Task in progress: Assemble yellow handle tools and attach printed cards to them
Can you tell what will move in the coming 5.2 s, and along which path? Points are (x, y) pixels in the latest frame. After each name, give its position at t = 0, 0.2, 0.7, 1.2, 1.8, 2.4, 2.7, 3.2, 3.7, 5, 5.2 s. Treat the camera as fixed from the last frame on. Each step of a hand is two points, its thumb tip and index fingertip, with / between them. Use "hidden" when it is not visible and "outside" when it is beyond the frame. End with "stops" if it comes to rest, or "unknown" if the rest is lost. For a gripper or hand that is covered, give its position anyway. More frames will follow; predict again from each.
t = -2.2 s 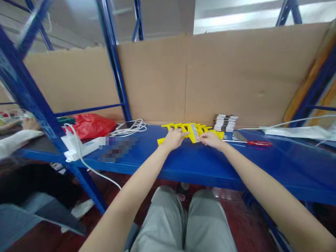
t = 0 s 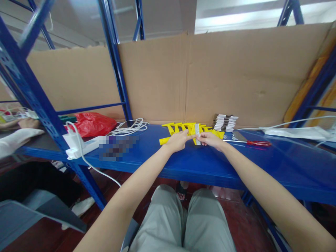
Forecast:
silver scraper blade: (197, 134) (197, 135) (197, 135) (199, 137) (202, 139) (201, 139) (202, 140) (202, 139) (200, 137) (197, 134) (197, 134)
left hand: (183, 139)/(197, 135) (184, 140)/(197, 136) (188, 140)/(197, 136) (191, 141)/(199, 137) (193, 142)/(202, 138) (191, 143)/(201, 139) (192, 143)/(201, 139) (192, 142)/(202, 137) (189, 141)/(200, 138) stops
right hand: (195, 139)/(199, 141) (194, 140)/(199, 142) (194, 140)/(200, 143) (198, 131)/(200, 136) (201, 131)/(204, 136) (200, 132)/(203, 136) (198, 133)/(201, 137) (200, 131)/(204, 137) (198, 130)/(203, 136) (216, 135)/(213, 138) (219, 134)/(215, 137)

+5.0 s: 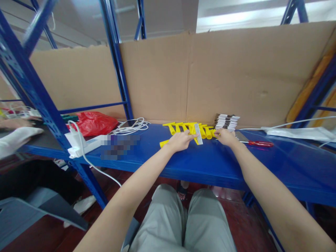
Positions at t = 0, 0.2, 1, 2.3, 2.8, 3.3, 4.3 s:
yellow clamp plate: hidden hidden (215, 133) (215, 133) (211, 135) (208, 134) (205, 134)
right hand: (217, 135)/(214, 138) (221, 134)/(216, 136) (216, 136)/(217, 135) (213, 127)/(213, 126) (208, 134)/(207, 131) (207, 133)/(206, 130) (205, 132)/(205, 132)

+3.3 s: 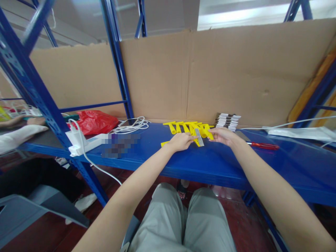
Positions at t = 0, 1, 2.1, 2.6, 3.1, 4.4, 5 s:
yellow clamp plate: (208, 134) (206, 134) (206, 134) (205, 135) (203, 135) (199, 139) (199, 138)
right hand: (208, 132)/(207, 129) (206, 132)/(206, 131) (205, 132)/(208, 131) (203, 132)/(207, 131) (200, 133)/(206, 133) (198, 135)/(202, 136) (199, 132)/(203, 135)

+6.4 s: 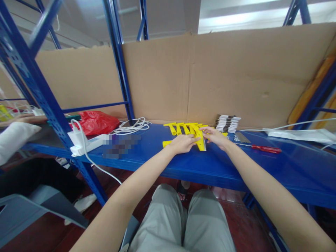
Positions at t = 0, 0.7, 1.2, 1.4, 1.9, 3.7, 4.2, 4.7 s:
right hand: (202, 135)/(198, 130) (202, 135)/(197, 131) (202, 135)/(197, 131) (202, 135)/(197, 131) (202, 134)/(198, 130) (218, 130)/(217, 131) (202, 135)/(203, 137) (203, 135)/(201, 138)

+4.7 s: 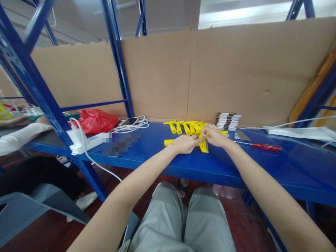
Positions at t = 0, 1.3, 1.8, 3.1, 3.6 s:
yellow clamp plate: (204, 143) (204, 142) (204, 141) (201, 137) (201, 136)
left hand: (197, 144)/(203, 139) (197, 144)/(203, 138) (197, 142)/(203, 136) (194, 138)/(198, 129) (192, 137)/(198, 128)
right hand: (203, 133)/(202, 136) (202, 133)/(201, 129) (202, 131)/(201, 129) (198, 137)/(197, 138) (197, 136)/(198, 138)

